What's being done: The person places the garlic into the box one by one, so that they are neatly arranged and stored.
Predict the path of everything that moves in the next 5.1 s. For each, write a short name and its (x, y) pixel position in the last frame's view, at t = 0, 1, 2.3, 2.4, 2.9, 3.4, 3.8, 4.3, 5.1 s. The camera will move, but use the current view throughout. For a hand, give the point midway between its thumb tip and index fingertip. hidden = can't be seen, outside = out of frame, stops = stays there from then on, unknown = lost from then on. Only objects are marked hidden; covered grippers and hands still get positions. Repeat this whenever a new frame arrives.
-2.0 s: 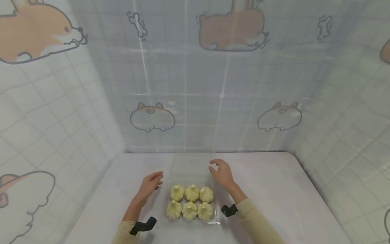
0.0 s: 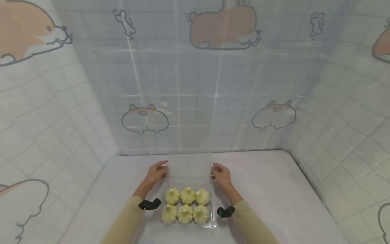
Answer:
left hand: (161, 166) (153, 162) (147, 169) (146, 171) (145, 182) (148, 194) (149, 202) (150, 208) (150, 211)
right hand: (208, 168) (206, 164) (209, 169) (210, 171) (208, 179) (208, 193) (207, 199) (208, 206) (208, 209)

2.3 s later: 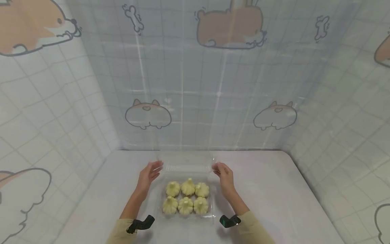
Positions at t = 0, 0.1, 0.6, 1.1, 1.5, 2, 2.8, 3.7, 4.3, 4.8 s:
clear plastic clamshell box: (187, 186) (187, 187) (186, 192) (185, 195) stops
left hand: (149, 164) (149, 166) (147, 177) (150, 188) (150, 197) (151, 202) stops
right hand: (211, 166) (211, 168) (210, 176) (209, 189) (208, 195) (209, 203) (209, 206) (209, 207) (209, 207) (218, 204)

